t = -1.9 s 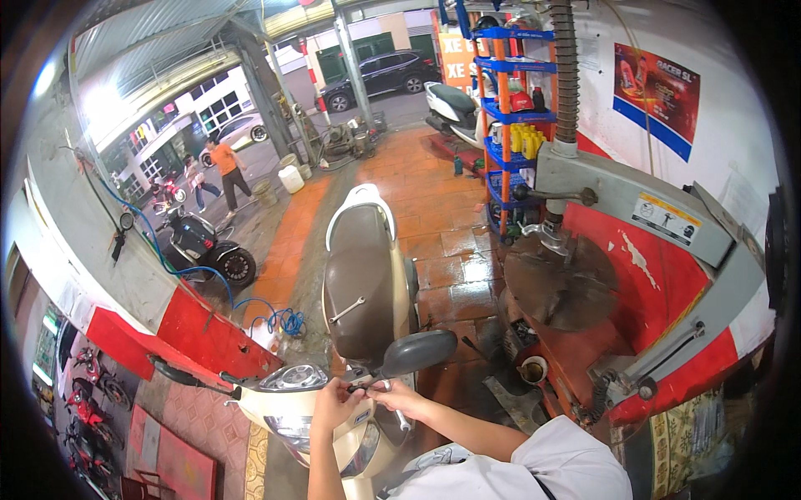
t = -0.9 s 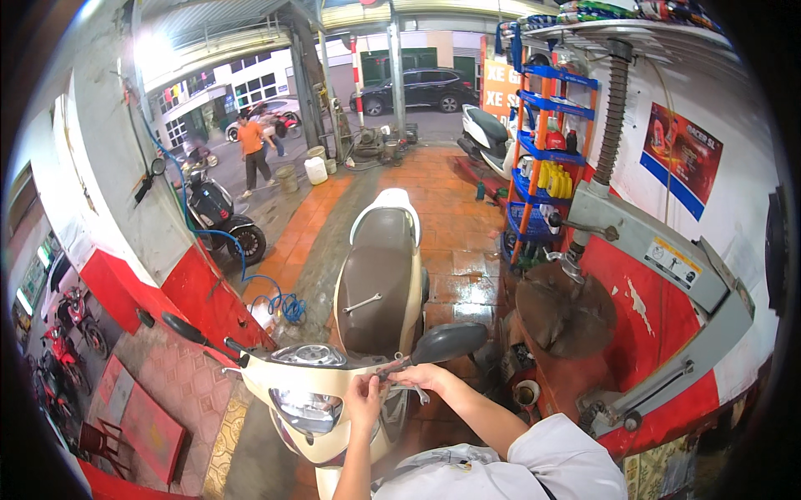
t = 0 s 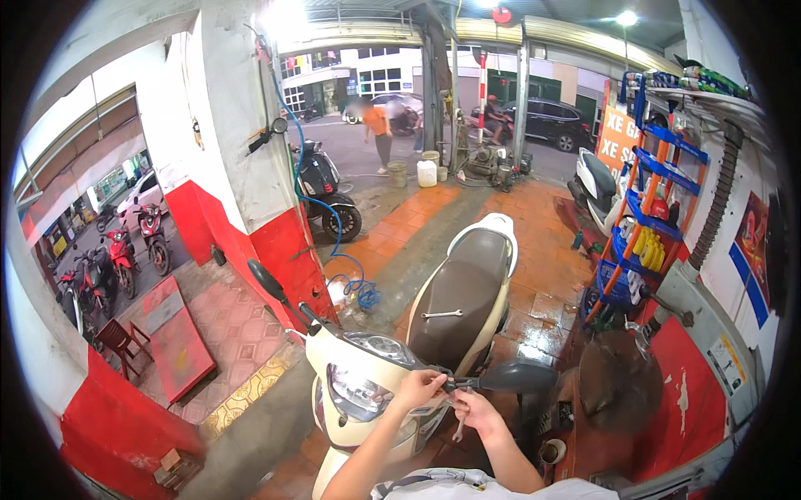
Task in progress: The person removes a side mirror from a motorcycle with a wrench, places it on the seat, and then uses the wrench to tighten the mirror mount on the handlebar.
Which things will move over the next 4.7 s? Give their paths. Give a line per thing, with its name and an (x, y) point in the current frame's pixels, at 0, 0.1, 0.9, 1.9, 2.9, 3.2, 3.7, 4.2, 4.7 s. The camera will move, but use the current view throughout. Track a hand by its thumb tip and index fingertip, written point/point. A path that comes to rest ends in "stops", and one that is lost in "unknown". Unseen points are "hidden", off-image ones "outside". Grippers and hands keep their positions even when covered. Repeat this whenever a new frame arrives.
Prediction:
silver open-end wrench: (461, 425) (459, 425) (475, 393) (489, 401) (469, 413) (482, 414) (467, 433) (455, 418) (471, 408)
left hand: (443, 378)/(442, 380) (444, 377)/(445, 380) (447, 387)/(449, 383) (455, 387)/(450, 384) (465, 386)/(459, 382) (472, 396)/(461, 383) (433, 410)/(431, 405) (426, 414)/(427, 414) (451, 443)/(447, 438)
right hand: (454, 391)/(450, 390) (455, 391)/(452, 391) (460, 374)/(454, 378) (469, 373)/(458, 372) (467, 391)/(461, 379) (467, 395)/(459, 389) (446, 412)/(447, 424) (479, 424)/(475, 421) (475, 409)/(467, 422)

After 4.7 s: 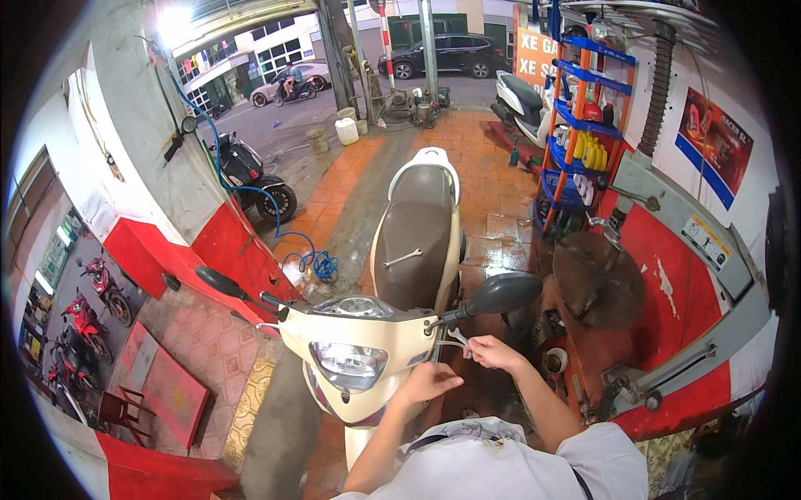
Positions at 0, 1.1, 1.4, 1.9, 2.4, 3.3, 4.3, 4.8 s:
silver open-end wrench: (466, 341) hidden hidden hidden hidden hidden (435, 318) (450, 346)
left hand: (460, 382)/(454, 379) (431, 355)/(431, 357) (435, 352)/(432, 352) (438, 353)/(432, 350) (437, 353)/(437, 348) (456, 307)/(460, 299) (443, 300)/(452, 309) (441, 334)/(453, 340)
right hand: (470, 342)/(467, 357) (452, 323)/(453, 321) (449, 339)/(447, 322) (445, 343)/(444, 315) (444, 327)/(450, 314) (484, 306)/(470, 293) (456, 305)/(453, 296) (466, 314)/(464, 308)

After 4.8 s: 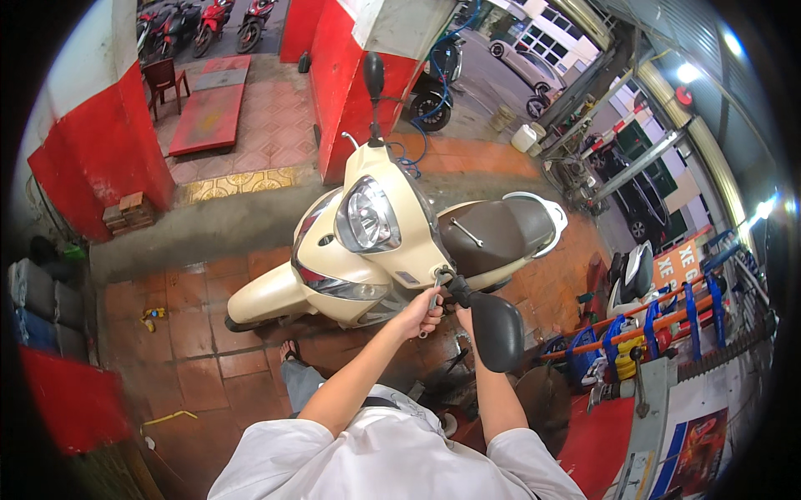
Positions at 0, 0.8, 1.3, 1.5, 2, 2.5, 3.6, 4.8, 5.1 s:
black side mirror: (494, 329) (477, 329) (433, 213) (496, 211) (444, 319) (510, 231) (523, 277) (443, 321) (472, 198)
silver open-end wrench: (432, 304) (415, 267) (385, 263) (386, 264) (396, 255) (378, 252) (396, 263) (400, 268) (399, 272)
left hand: (438, 289)/(439, 303) (418, 269)/(409, 269) (381, 267)/(378, 276) (382, 269)/(379, 280) (394, 261)/(389, 267) (380, 260)/(375, 264) (395, 269)/(390, 276) (399, 274)/(393, 281) (398, 278)/(392, 284)
right hand: (459, 307)/(462, 303) (454, 292)/(450, 268) (426, 247)/(427, 241) (461, 229)/(464, 227) (438, 293)/(437, 279) (477, 245)/(485, 238) (479, 274)/(487, 269) (442, 291)/(445, 276) (449, 234)/(450, 233)

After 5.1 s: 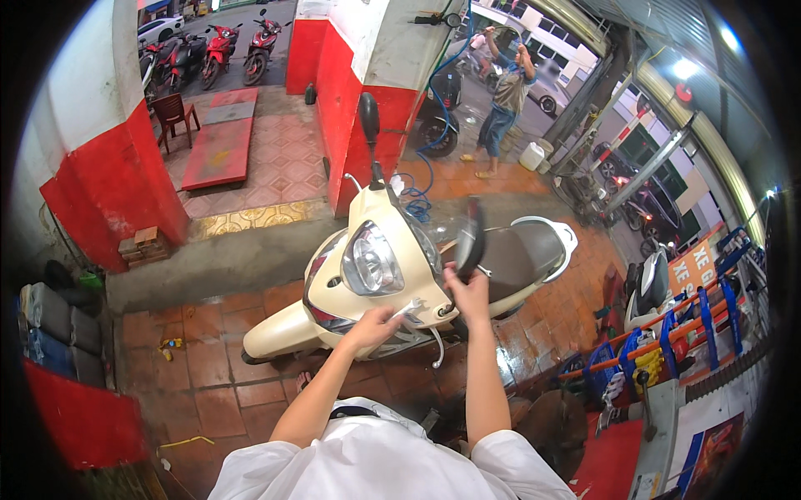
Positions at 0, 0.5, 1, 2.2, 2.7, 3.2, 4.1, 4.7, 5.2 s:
black side mirror: (469, 240) (442, 359) (529, 322) (511, 264) (506, 364) (479, 371) (448, 267) (480, 263) (531, 321)
right hand: (450, 275)/(450, 273) (440, 327)/(443, 315) (480, 316)/(489, 308) (482, 287)/(487, 274) (465, 329)/(480, 324) (457, 323)/(463, 319) (448, 291)/(452, 285) (451, 290)/(458, 289) (487, 322)/(490, 317)

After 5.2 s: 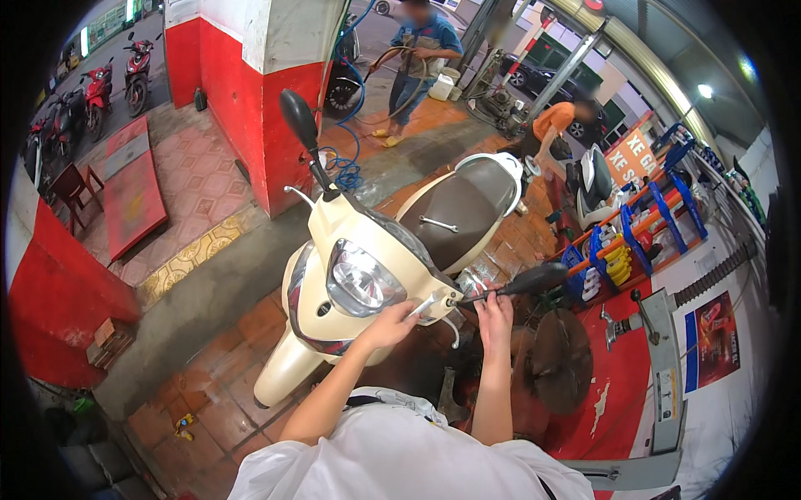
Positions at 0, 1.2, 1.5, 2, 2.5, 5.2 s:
black side mirror: (532, 280) (502, 229) (471, 215) (452, 203) (455, 197) (455, 197)
silver open-end wrench: (422, 306) (473, 251) (480, 224) (466, 211) (473, 209) hidden
left hand: (419, 315)/(414, 318) (471, 259)/(466, 263) (480, 230)/(475, 235) (463, 219)/(459, 221) (471, 217)/(467, 217) outside
right hand: (491, 293)/(492, 287) (498, 262)/(497, 256) (474, 242)/(473, 236) (454, 223)/(457, 215) (463, 226)/(468, 215) (329, 201)/(329, 193)

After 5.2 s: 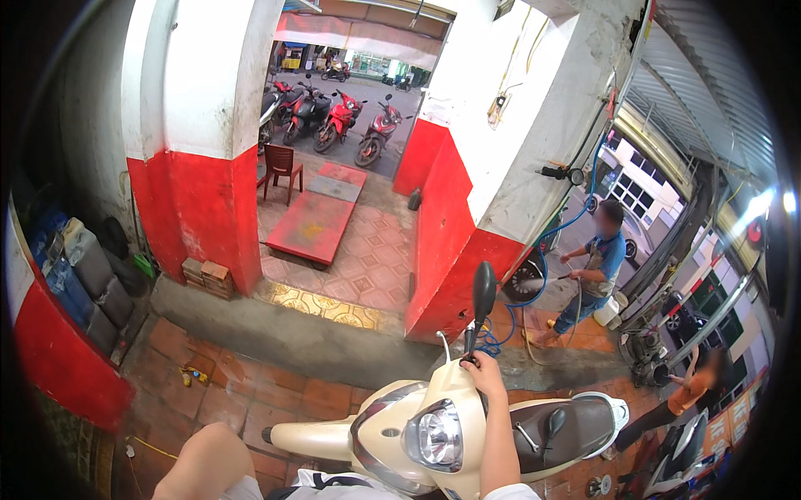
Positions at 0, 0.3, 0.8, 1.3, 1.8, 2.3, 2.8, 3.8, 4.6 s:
silver open-end wrench: hidden hidden hidden (205, 392) (438, 349) stops

